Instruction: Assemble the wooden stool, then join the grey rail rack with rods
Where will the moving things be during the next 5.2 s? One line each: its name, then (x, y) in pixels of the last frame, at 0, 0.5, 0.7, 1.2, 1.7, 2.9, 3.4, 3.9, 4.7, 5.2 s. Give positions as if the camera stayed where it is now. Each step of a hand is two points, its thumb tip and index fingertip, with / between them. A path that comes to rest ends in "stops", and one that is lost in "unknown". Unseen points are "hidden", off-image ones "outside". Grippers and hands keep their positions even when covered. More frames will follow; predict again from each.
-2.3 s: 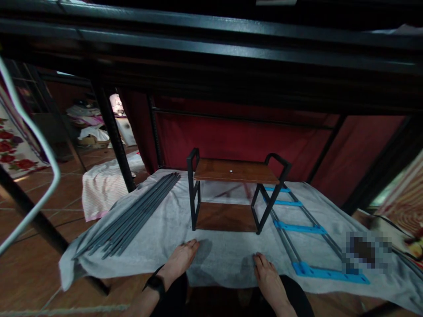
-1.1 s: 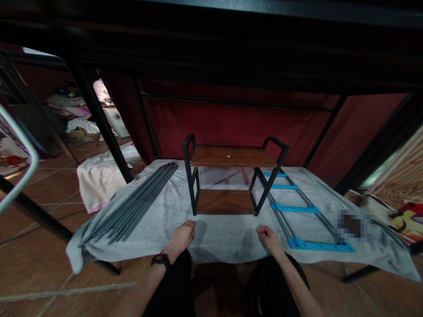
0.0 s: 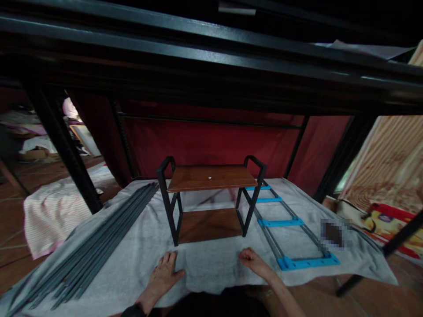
left hand: (181, 271)/(177, 257) (181, 269)/(177, 258) (180, 266)/(177, 260) (175, 267)/(176, 260) (175, 264)/(176, 263) (171, 250)/(177, 249) (164, 242)/(164, 250) (154, 213)/(154, 215) (149, 168)/(158, 170) (166, 166)/(169, 165)
right hand: (244, 262)/(241, 261) (243, 263)/(240, 262) (243, 262)/(240, 261) (244, 264)/(241, 261) (243, 263)/(240, 264) (254, 245)/(253, 243) (259, 239)/(257, 239) (270, 208)/(269, 208) (270, 169)/(266, 166) (264, 165)/(261, 164)

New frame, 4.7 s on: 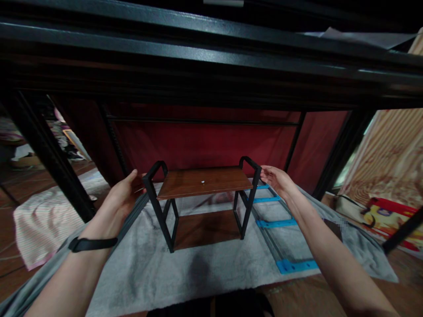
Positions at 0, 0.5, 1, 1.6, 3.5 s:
left hand: (137, 174)/(146, 177) (155, 172)/(159, 171) (153, 176)/(152, 175) (153, 183)/(154, 182) (156, 167)/(159, 168)

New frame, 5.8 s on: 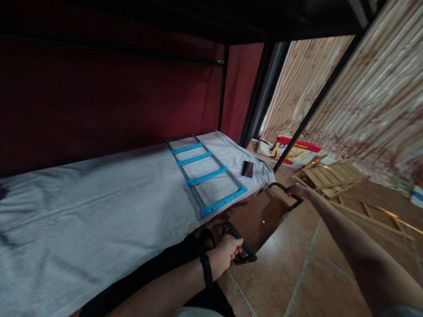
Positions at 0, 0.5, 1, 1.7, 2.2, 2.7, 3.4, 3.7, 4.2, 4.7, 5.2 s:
right hand: (281, 189)/(284, 192) (271, 195)/(273, 196) (269, 192)/(271, 193) (277, 198)/(278, 191) (275, 198)/(273, 195) (276, 196)/(272, 194) (275, 197)/(274, 189) stops

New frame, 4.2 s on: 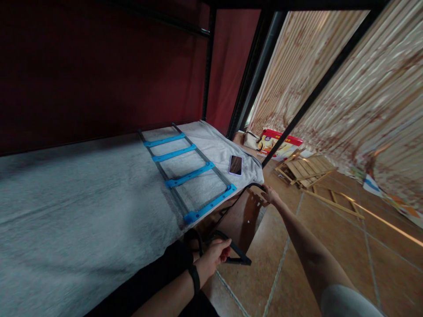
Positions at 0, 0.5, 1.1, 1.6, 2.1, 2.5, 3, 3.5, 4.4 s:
wooden stool with black metal frame: (241, 223) (239, 227) (240, 225) (239, 225) (240, 223) (239, 222) (241, 220) (240, 217) (242, 212)

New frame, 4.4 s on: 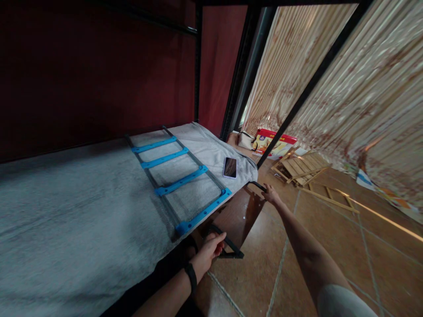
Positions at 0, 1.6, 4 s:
left hand: (227, 234)/(221, 241) (191, 273)/(189, 275) (150, 309)/(152, 297)
right hand: (263, 193)/(263, 185) (281, 212)/(278, 213) (192, 237)/(195, 232)

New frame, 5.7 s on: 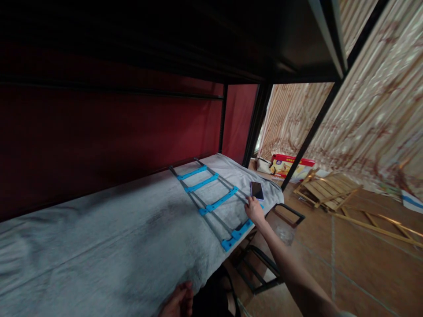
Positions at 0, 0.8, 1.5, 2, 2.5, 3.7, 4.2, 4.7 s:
grey rail frame with blue crossbars: (216, 197) (215, 198) (180, 230) (138, 268) (134, 276) (135, 278) (141, 282) (147, 279)

